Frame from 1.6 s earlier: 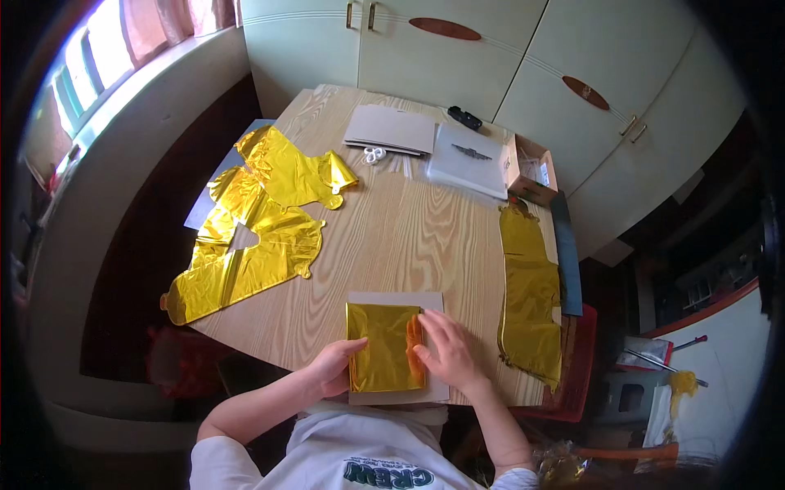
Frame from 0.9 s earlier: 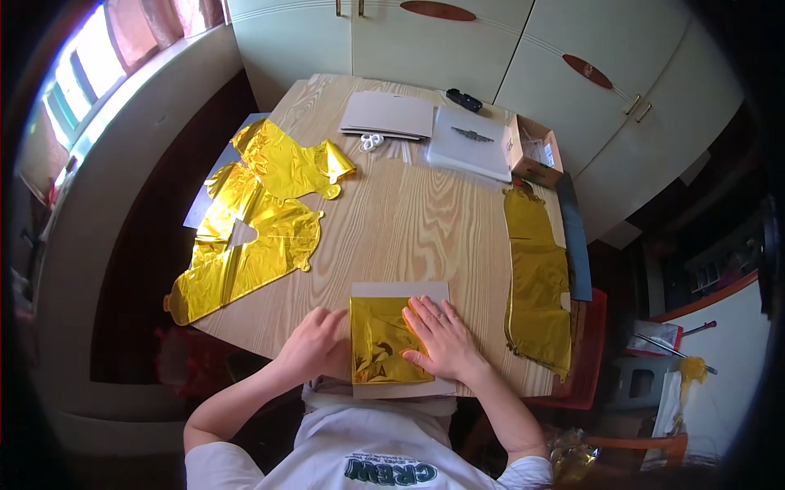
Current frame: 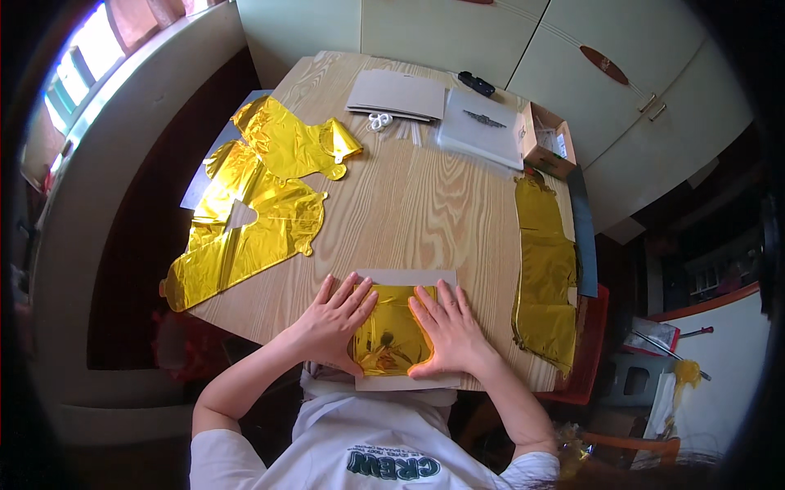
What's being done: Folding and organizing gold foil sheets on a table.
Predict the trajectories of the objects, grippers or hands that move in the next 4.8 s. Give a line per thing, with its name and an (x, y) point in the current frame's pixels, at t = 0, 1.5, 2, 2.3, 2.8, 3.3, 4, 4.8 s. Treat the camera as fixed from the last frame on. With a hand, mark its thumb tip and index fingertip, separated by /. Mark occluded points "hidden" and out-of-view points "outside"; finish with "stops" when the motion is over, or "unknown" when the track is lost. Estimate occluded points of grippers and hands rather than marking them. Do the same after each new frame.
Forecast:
folded gold foil sheet: (392, 331) (352, 353) (354, 347) (355, 343) (354, 345) (367, 346) (362, 340) (367, 338)
cardboard backing card: (406, 330) (365, 346) (367, 341) (368, 337) (366, 341) (376, 342) (377, 335) (377, 333)
clear plastic bag with printed warning: (481, 127) (481, 127) (479, 126) (482, 120) (454, 222) (451, 245) (446, 267) (445, 285)
left hand: (360, 373)/(373, 292) (341, 392)/(347, 394) (343, 392)/(351, 391) (345, 386)/(354, 382) (335, 380)/(345, 374) (352, 380)/(362, 374) (349, 373)/(357, 370) (359, 375)/(367, 374)
right hand: (411, 373)/(416, 298) (474, 141)/(492, 127) (473, 144)/(479, 138) (494, 131)/(494, 134) (438, 254)/(444, 238) (426, 272)/(431, 265) (419, 288)/(420, 285) (415, 299)/(418, 295)

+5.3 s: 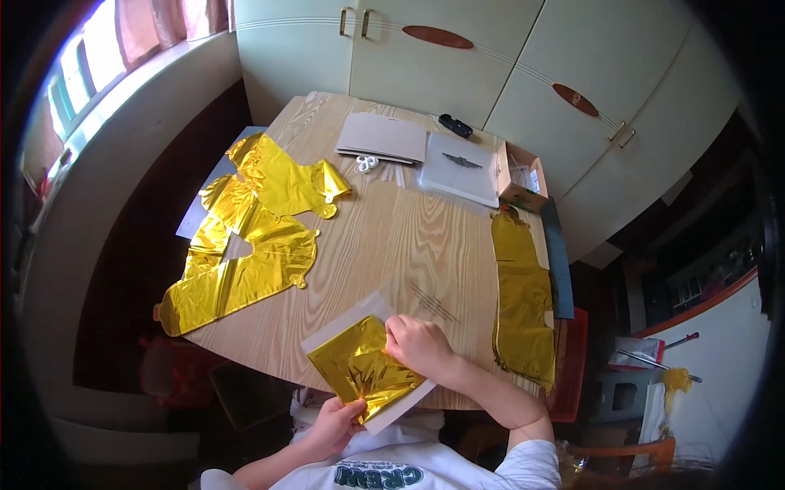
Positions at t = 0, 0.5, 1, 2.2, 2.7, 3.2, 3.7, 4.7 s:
folded gold foil sheet: (364, 367) (364, 363) (367, 362) (355, 373) (356, 385) (364, 368) (366, 363) (372, 351)
cardboard backing card: (369, 361) (370, 358) (373, 356) (364, 366) (362, 376) (366, 361) (367, 356) (372, 345)
clear plastic bag with printed warning: (424, 317) (420, 316) (420, 318) (388, 341) (377, 354) (372, 353) (370, 351) (372, 346)
left hand: (361, 400)/(371, 397) (364, 397)/(374, 393) (369, 394)/(379, 392) (364, 409)/(369, 400) (340, 420)/(350, 421) (356, 413)/(361, 419) (359, 409)/(366, 414) (351, 408)/(371, 410)
right hand: (390, 336)/(396, 332) (391, 338)/(398, 320) (391, 334)/(398, 327) (367, 366)/(369, 367) (362, 386)/(363, 387) (362, 395)/(364, 395) (357, 402)/(351, 384) (361, 393)/(358, 373)

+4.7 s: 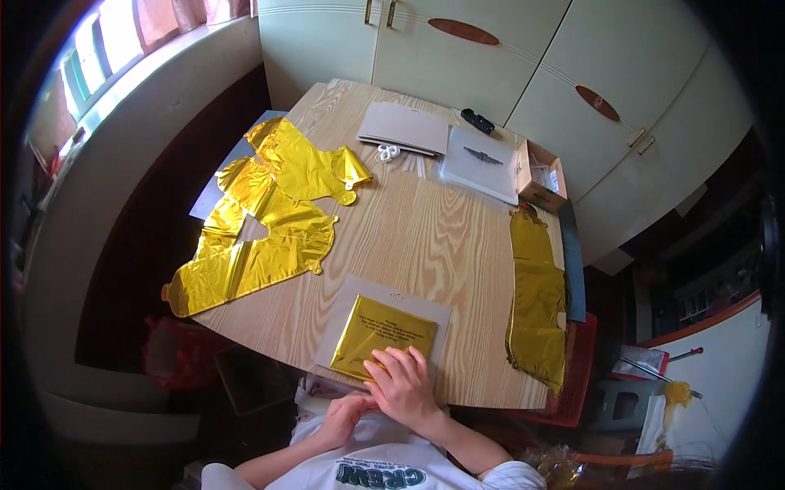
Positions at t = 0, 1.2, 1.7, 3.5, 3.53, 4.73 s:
folded gold foil sheet: (384, 342) (398, 324) (399, 327) (398, 303) (396, 302) (372, 303)
cardboard backing card: (384, 336) (395, 321) (398, 323) (395, 297) (395, 297) (376, 311)
clear plastic bag with printed warning: (384, 337) (395, 323) (398, 326) (397, 301) (396, 301) (380, 309)
left hand: (358, 399)/(378, 402) (366, 364)/(376, 347) (371, 398)/(386, 360) (365, 321)/(375, 308) (363, 321)/(373, 309) (346, 303)/(345, 301)
right hand: (371, 384)/(369, 363) (400, 372)/(396, 358) (410, 381)/(400, 362) (432, 330)/(430, 322) (435, 317)/(432, 308) (382, 267)/(380, 257)

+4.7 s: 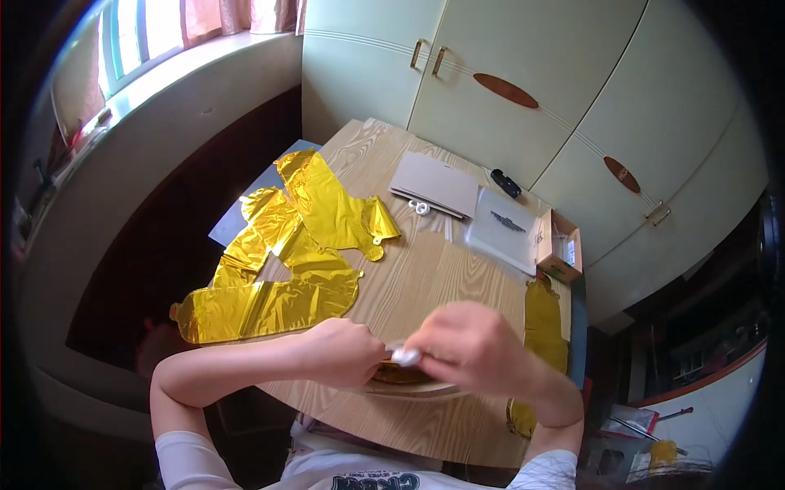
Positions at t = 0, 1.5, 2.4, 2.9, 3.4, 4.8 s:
folded gold foil sheet: (395, 371) (381, 371) (379, 368) (384, 371) (385, 371) (405, 383)
cardboard backing card: (399, 379) (376, 366) (376, 363) (381, 366) (382, 366) (402, 378)
clear plastic bag with printed warning: (402, 377) (377, 370) (377, 367) (382, 369) (382, 369) (403, 380)
thin clear straw: hidden (451, 232) (451, 368) (429, 410) (427, 392) (441, 393)
left hand: (371, 369)/(368, 365) (366, 411)/(364, 385) (398, 415)/(407, 372) (396, 414)/(406, 372) (397, 416)/(413, 386) (378, 421)/(397, 390)
right hand: (418, 350)/(418, 342) (453, 245)/(455, 242) (457, 377)/(461, 371) (433, 433)/(435, 430) (428, 409)/(432, 405) (433, 424)/(432, 413)

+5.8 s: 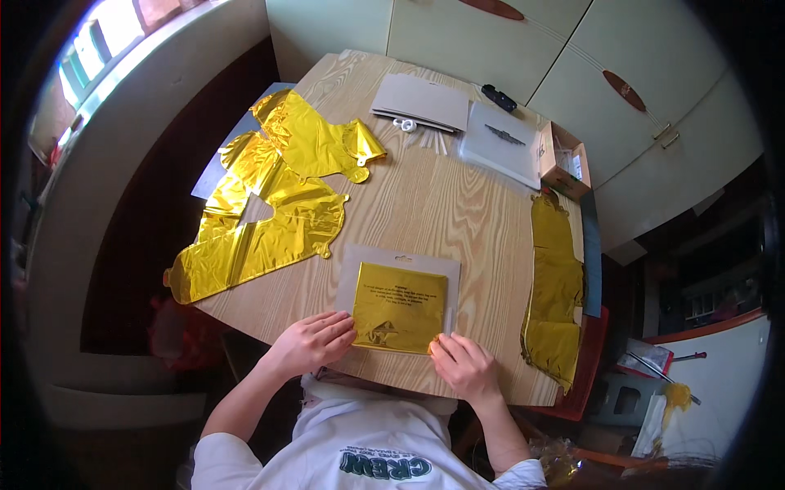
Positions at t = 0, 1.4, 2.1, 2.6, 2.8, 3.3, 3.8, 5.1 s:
clear plastic bag with printed warning: (397, 306) (397, 306) (397, 306) (397, 306) (397, 306) (397, 306) (410, 328) (407, 327)
thin clear adhesive backing strip: hidden (390, 372) (468, 372) hidden hidden hidden hidden hidden
left hand: (345, 346)/(350, 331) (327, 369)/(350, 340) (346, 370)/(352, 354) (340, 369)/(343, 361) (341, 369)/(347, 360) (339, 367)/(345, 362) (343, 364)/(342, 360) (344, 350)/(339, 350)
right hand: (438, 355)/(437, 345) (351, 371)/(353, 368) (538, 365)/(529, 371) (456, 400)/(468, 367) (451, 398)/(461, 363) (445, 403)/(458, 368) (450, 381)/(459, 376) (456, 369)/(461, 373)

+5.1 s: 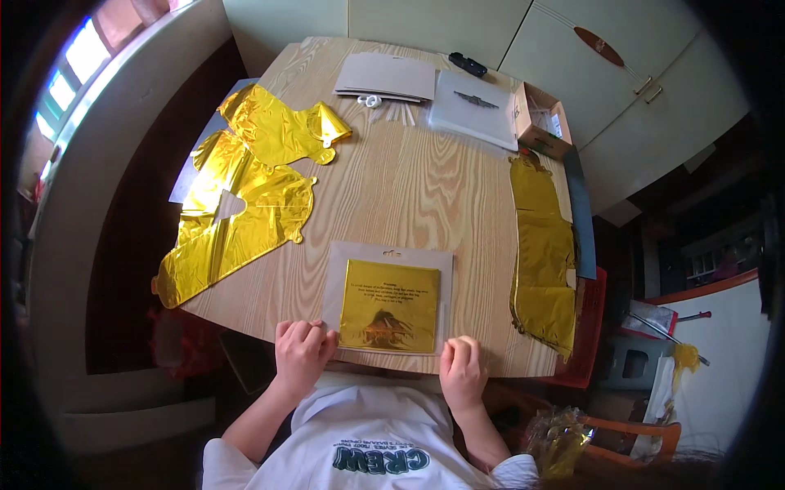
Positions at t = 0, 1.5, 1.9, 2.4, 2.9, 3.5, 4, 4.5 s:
thin clear adhesive backing strip: hidden hidden hidden hidden hidden hidden (440, 322) (411, 355)
left hand: (328, 335)/(322, 335) (345, 355)/(323, 313) (390, 330)/(384, 289) (405, 314)/(399, 274) (406, 319)/(399, 277) (375, 299)/(347, 255) (398, 339)/(404, 316) (402, 370)/(401, 362)
right hand: (445, 344)/(451, 347) (440, 362)/(430, 338) (437, 353)/(431, 330) (413, 315)/(412, 287) (412, 319)/(414, 281) (420, 316)/(426, 278) (470, 324)/(474, 319) (416, 364)/(421, 359)

